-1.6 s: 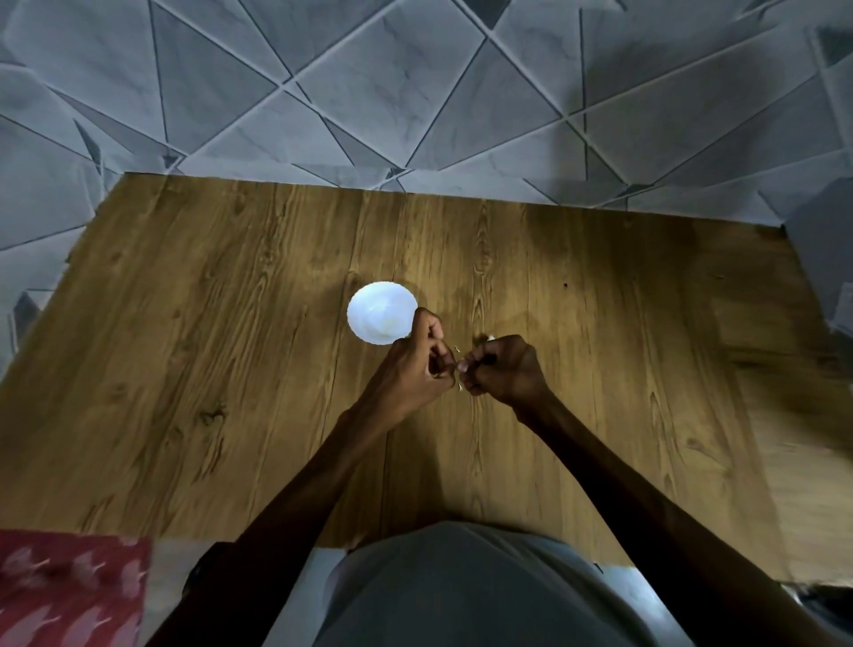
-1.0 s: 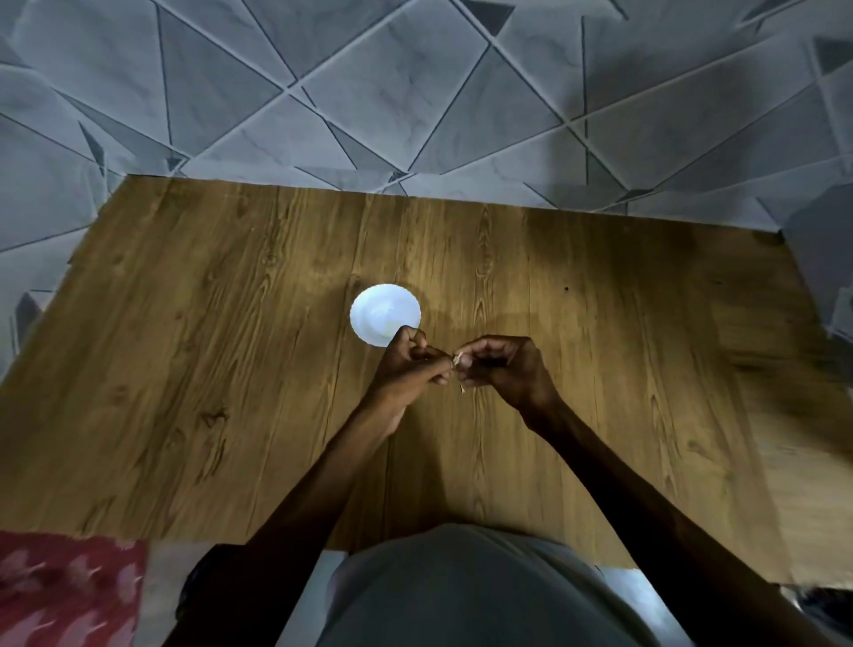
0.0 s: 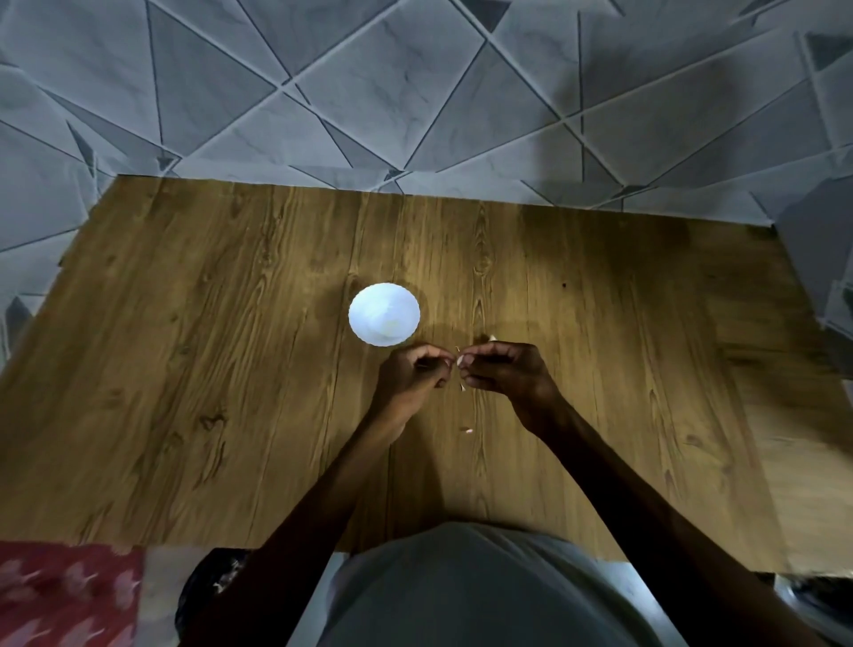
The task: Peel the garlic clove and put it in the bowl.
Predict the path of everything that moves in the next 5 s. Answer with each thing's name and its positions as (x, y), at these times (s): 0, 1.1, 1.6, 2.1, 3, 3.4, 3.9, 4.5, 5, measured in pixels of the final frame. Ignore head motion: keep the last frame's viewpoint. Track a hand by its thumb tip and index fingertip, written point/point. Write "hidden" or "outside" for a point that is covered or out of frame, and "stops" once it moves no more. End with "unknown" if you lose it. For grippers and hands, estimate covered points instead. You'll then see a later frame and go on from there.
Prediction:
left hand: (447, 362)/(452, 360) (453, 367)/(454, 367) (455, 368)/(459, 363) (465, 370)/(464, 364) (457, 366)/(459, 367) (454, 361)/(459, 365) (453, 364)/(460, 353) (459, 361)/(460, 361) (461, 364)/(458, 368)
right hand: (468, 361)/(462, 353) (470, 372)/(462, 366) (477, 369)/(470, 361) (473, 365)/(469, 360) (465, 374)/(459, 355) (466, 366)/(463, 347) (468, 371)/(472, 349) (465, 362)/(480, 338) (466, 362)/(481, 341)

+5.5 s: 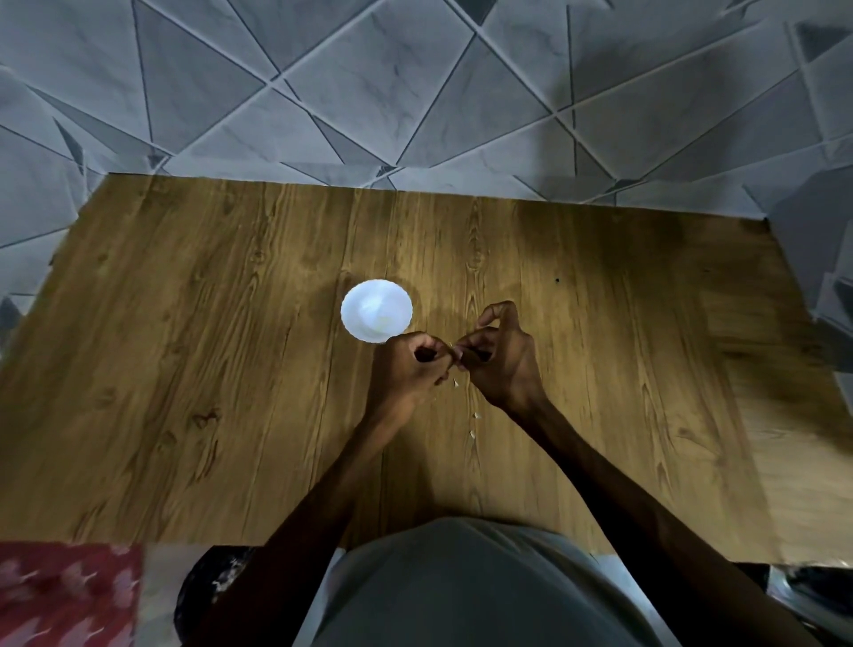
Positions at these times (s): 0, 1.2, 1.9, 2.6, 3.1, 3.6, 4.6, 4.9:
right hand: (457, 350)/(480, 324) (458, 348)/(486, 320) (456, 348)/(483, 318) (456, 351)/(484, 321) (456, 351)/(464, 336) (457, 359)/(456, 347) (457, 355)/(457, 344) (459, 348)/(453, 339)

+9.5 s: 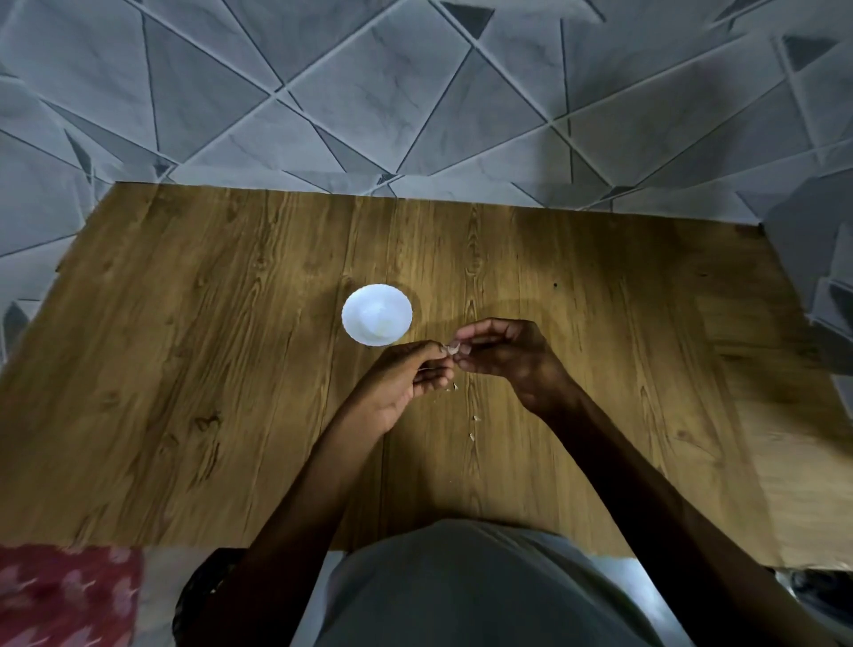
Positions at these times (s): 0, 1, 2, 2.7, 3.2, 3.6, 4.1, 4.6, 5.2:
small garlic clove: (452, 350) hidden (447, 388) (404, 382) stops
bunch of garlic peels: hidden hidden hidden hidden hidden (477, 412) (468, 410) (457, 408) (399, 413)
left hand: (445, 353)/(453, 356) (444, 382)/(440, 392) (448, 393)/(450, 388) (396, 380)/(399, 377) (389, 393)/(396, 388) (397, 399)/(405, 395) (413, 409)/(423, 404) (418, 402)/(436, 406) (398, 395)/(418, 389)
right hand: (463, 359)/(458, 338) (482, 374)/(484, 355) (463, 386)/(464, 373) (460, 389)/(449, 367) (435, 421)/(430, 411) (484, 406)/(475, 386) (472, 446)/(462, 434) (457, 406)/(450, 410) (473, 386)/(458, 383)

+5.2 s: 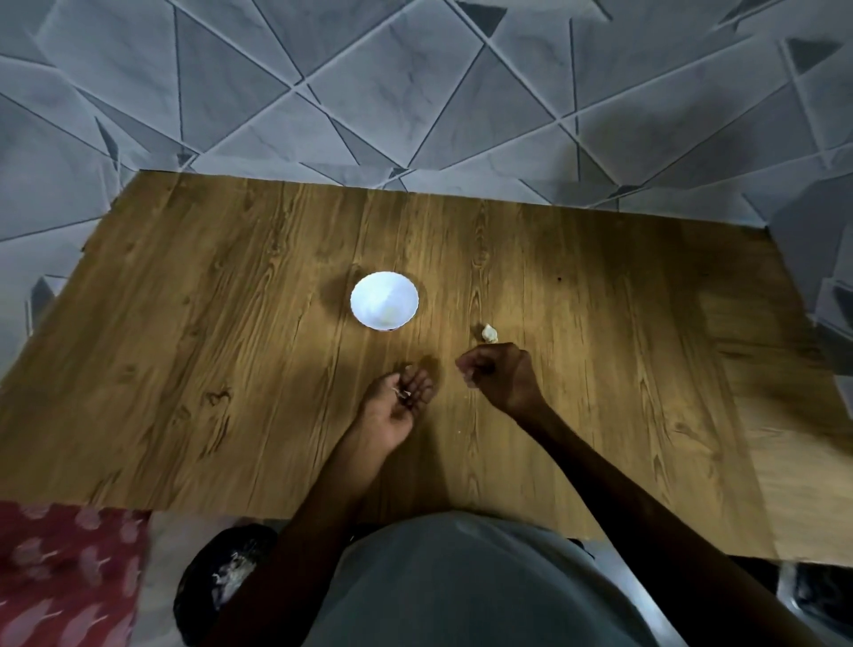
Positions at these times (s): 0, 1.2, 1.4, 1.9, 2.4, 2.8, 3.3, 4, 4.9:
bunch of garlic peels: (403, 394) (374, 405) (372, 406) (373, 399) (369, 392) (373, 396) (379, 400) (416, 386) (384, 430)
left hand: (402, 377)/(421, 371) (379, 386)/(396, 380) (376, 388)/(394, 382) (377, 382)/(395, 375) (373, 374)/(390, 367) (377, 379)/(394, 372) (383, 383)/(402, 379) (419, 371)/(439, 365) (389, 413)/(408, 405)
right hand: (475, 370)/(460, 367) (467, 431)/(449, 411) (492, 409)/(477, 402) (477, 417)/(469, 413) (483, 411)/(467, 409) (460, 420)/(457, 414) (459, 416)/(458, 407) (463, 364)/(456, 361) (468, 429)/(464, 411)

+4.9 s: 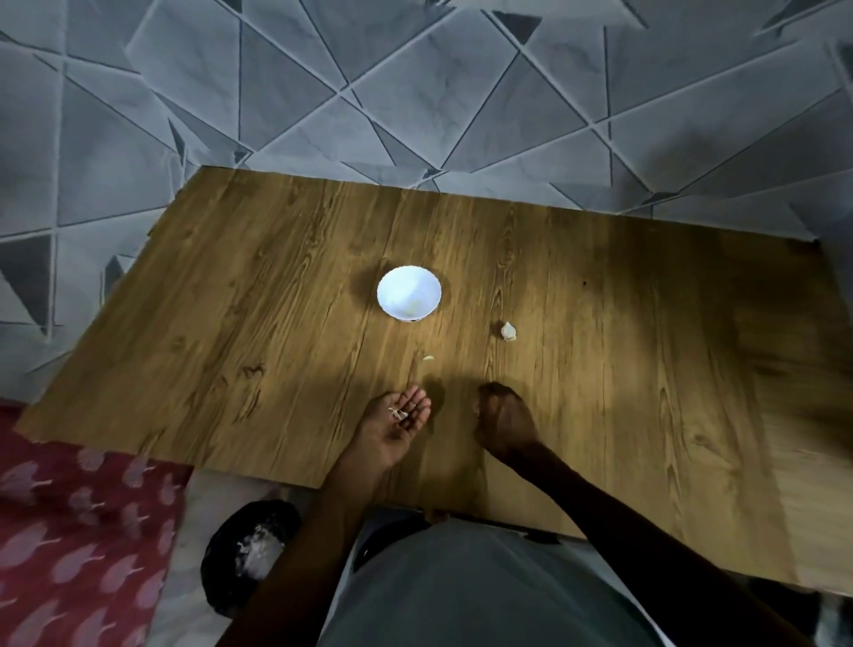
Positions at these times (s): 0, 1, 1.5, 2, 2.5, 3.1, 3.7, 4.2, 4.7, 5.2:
small garlic clove: (428, 358) (428, 358) (428, 358) (428, 358) (428, 358) (428, 358) (430, 337) (432, 318) (423, 310) (415, 304)
bunch of garlic peels: (399, 414) (278, 558) (226, 579) (232, 553) (232, 553) hidden hidden hidden hidden hidden
left hand: (404, 397)/(423, 391) (266, 543)/(277, 531) (199, 592)/(225, 572) (203, 586)/(221, 564) (124, 625)/(165, 598) (235, 454)/(252, 445) (424, 357)/(429, 347) (421, 317)/(429, 319) (406, 289)/(406, 290) (481, 336)/(483, 332)
right hand: (479, 420)/(477, 402) (290, 533)/(277, 539) (187, 617)/(192, 608) (233, 563)/(238, 560) (162, 585)/(165, 584) (301, 438)/(297, 426) (470, 350)/(463, 347) (471, 331)/(465, 329) (509, 315)/(502, 309) (502, 325)/(506, 329)

